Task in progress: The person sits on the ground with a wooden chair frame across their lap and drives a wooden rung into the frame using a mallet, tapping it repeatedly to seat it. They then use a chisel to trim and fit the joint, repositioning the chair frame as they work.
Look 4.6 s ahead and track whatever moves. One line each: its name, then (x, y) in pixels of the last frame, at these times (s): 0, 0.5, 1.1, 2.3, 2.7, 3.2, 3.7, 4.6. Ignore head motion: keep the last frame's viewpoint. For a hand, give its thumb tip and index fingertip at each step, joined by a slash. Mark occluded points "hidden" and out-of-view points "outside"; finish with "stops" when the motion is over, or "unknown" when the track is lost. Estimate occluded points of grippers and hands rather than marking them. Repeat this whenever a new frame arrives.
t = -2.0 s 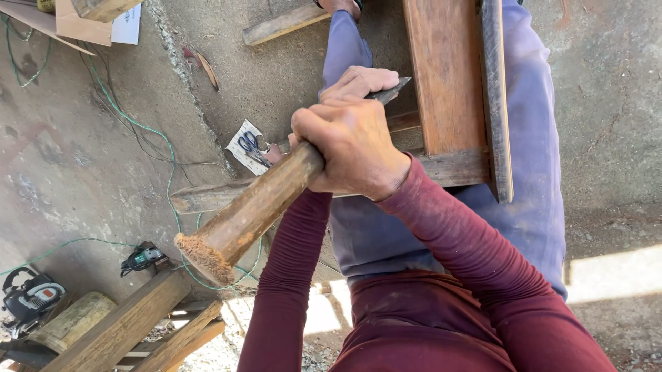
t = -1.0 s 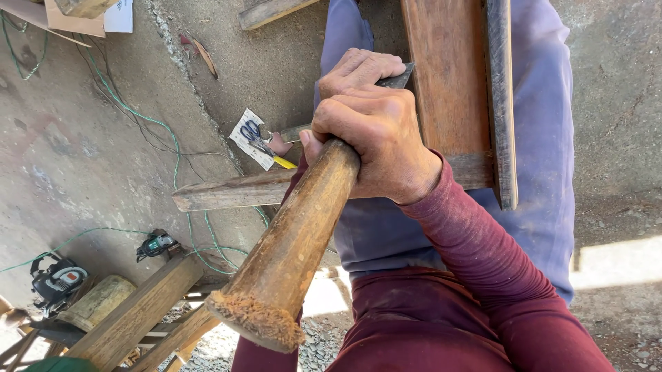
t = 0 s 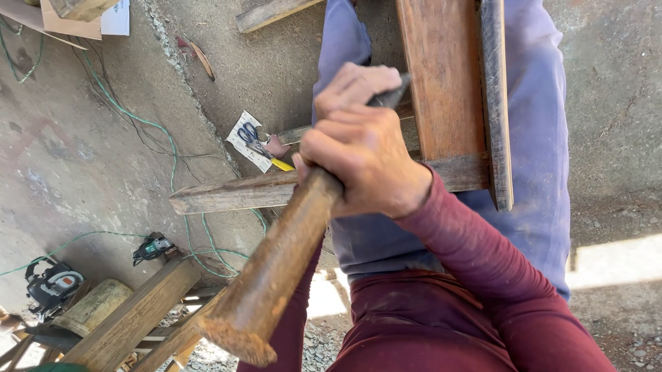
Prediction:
large chisel with wooden handle: (313, 207) (304, 168) (305, 165) (307, 149) (313, 135) (323, 149) (336, 198) (298, 128)
left hand: (295, 145)/(350, 125) (297, 120)/(358, 96) (302, 119)/(366, 90) (303, 117)/(353, 107) (308, 101)/(356, 95) (311, 109)/(354, 99) (294, 143)/(325, 137) (292, 103)/(334, 95)
right hand: (300, 177)/(320, 161) (288, 128)/(316, 123) (290, 135)/(320, 123) (295, 118)/(317, 114) (289, 102)/(323, 94) (303, 109)/(327, 105) (318, 161)/(341, 160) (282, 92)/(307, 87)

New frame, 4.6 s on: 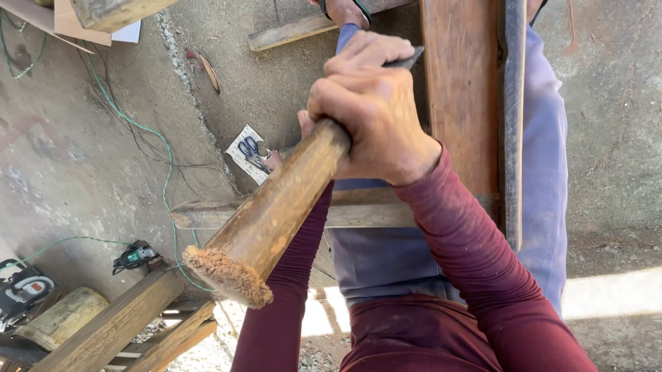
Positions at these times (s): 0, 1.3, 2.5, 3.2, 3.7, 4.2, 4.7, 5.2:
large chisel with wooden handle: (316, 155) (323, 155) (321, 172) (284, 111) (276, 59) (301, 107) (299, 80) (308, 88)
left hand: (311, 128)/(353, 124) (350, 101)/(390, 64) (342, 119)/(399, 75) (395, 43)/(400, 23) (292, 18)/outside (377, 38)/(409, 33) (323, 17)/(383, 18) (295, 44)/(346, 44)
right hand: (305, 120)/(330, 119) (310, 116)/(337, 111) (311, 139)/(338, 132) (292, 115)/(291, 82) (295, 66)/(286, 30) (292, 88)/(310, 78) (290, 33)/(309, 30) (294, 40)/(319, 36)

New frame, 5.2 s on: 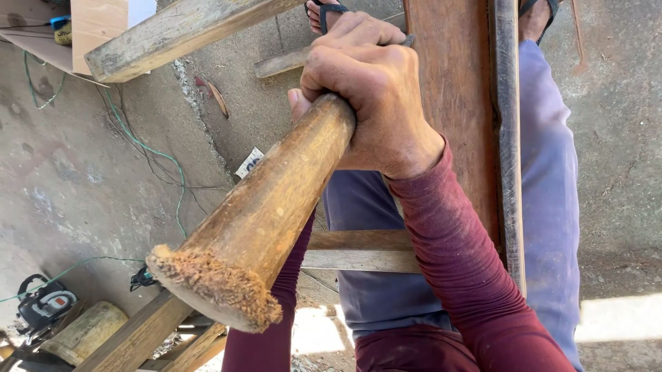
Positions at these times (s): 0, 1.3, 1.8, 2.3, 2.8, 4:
large chisel with wooden handle: (313, 139) (313, 107) (357, 194) (387, 309) (391, 326) (372, 279)
left hand: (299, 93)/(350, 92) (386, 129)/(434, 111) (371, 145)/(403, 123) (441, 245)/(442, 191) (410, 192)/(407, 185) (419, 215)/(414, 169)
right hand: (297, 99)/(322, 97) (304, 56)/(334, 60) (343, 153)/(367, 150) (370, 271)/(389, 272) (377, 309)/(398, 315) (355, 261)/(373, 260)

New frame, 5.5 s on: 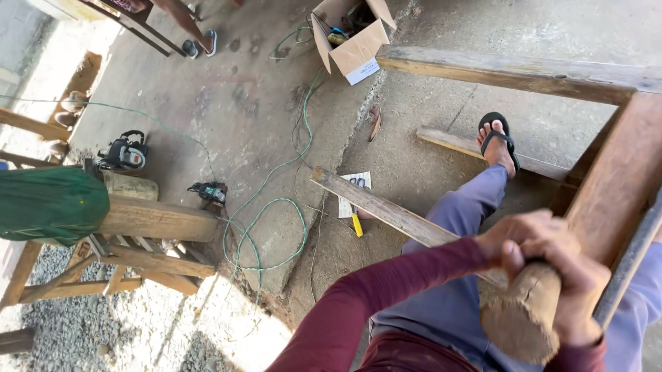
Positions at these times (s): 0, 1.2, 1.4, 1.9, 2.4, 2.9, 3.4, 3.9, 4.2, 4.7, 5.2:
large chisel with wooden handle: (538, 281) (488, 319) (471, 317) (460, 328) (469, 218) (510, 153) (533, 145) (511, 179) (514, 176) (532, 162) (508, 196)
wooden chair frame: (605, 181) (605, 181) (605, 181) (605, 181) (600, 154) (588, 183) (592, 172) (586, 179) (597, 191) (597, 194) (609, 206)
left hand: (551, 263)/(562, 250) (535, 269)/(533, 283) (528, 276)/(529, 303) (507, 305)/(527, 312) (515, 200)/(522, 199) (572, 145)/(557, 147) (593, 139)/(586, 137) (574, 178)/(559, 179) (576, 172)/(564, 170) (590, 153)/(584, 151) (570, 201)/(553, 203)
right hand: (508, 243)/(525, 252) (468, 317)/(466, 298) (465, 322)/(450, 303) (463, 328)/(442, 300) (567, 258)/(580, 225) outside outside outside outside outside outside

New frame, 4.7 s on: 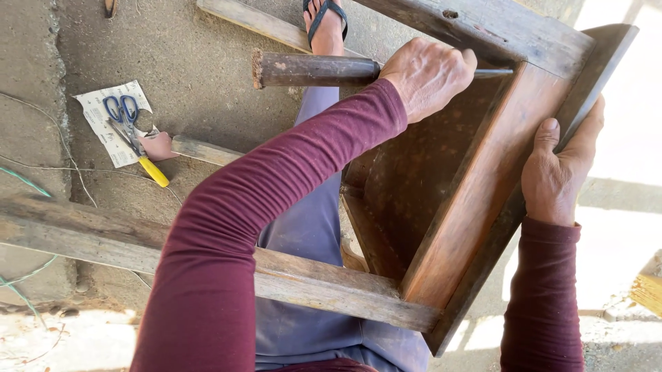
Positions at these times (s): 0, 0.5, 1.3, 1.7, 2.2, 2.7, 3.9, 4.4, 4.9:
large chisel with wooden handle: (379, 71) (354, 138) (389, 59) (381, 67) (362, 122) (377, 77) (327, 219) (362, 108) (374, 86)
wooden chair frame: (471, 186) (474, 185) (474, 187) (476, 186) (478, 183) (476, 182) (468, 173) (463, 164) (453, 173)
left hand: (447, 66)/(444, 65) (424, 151)/(407, 154) (452, 57)/(446, 56) (451, 62)/(444, 64) (431, 128)/(417, 132) (444, 77)/(441, 68) (392, 223)/(390, 217) (448, 102)/(435, 106) (456, 86)/(455, 81)

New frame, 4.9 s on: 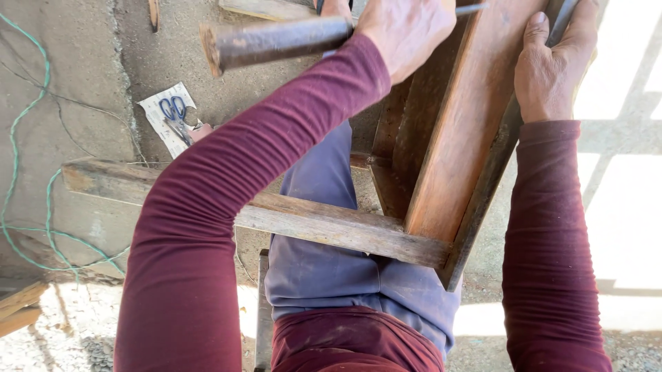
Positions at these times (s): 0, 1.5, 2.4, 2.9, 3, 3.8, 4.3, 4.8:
large chisel with wooden handle: (348, 31) (265, 280) (331, 292) (324, 218) (311, 155) outside (327, 48) (321, 96)
wooden chair frame: (455, 114) (445, 145) (446, 116) stops
left hand: (426, 12)/(424, 8) (330, 255)/(310, 245) outside (378, 272)/(386, 253) (378, 206)/(388, 185) outside (345, 50)/(373, 35) (394, 105)/(402, 87)
right hand: (541, 21)/outside (454, 256)/(492, 228) (413, 337)/(392, 328) (402, 277)/(394, 258) (434, 245)/(435, 225) (287, 12)/outside (275, 63)/(314, 33) (276, 118)/(318, 97)

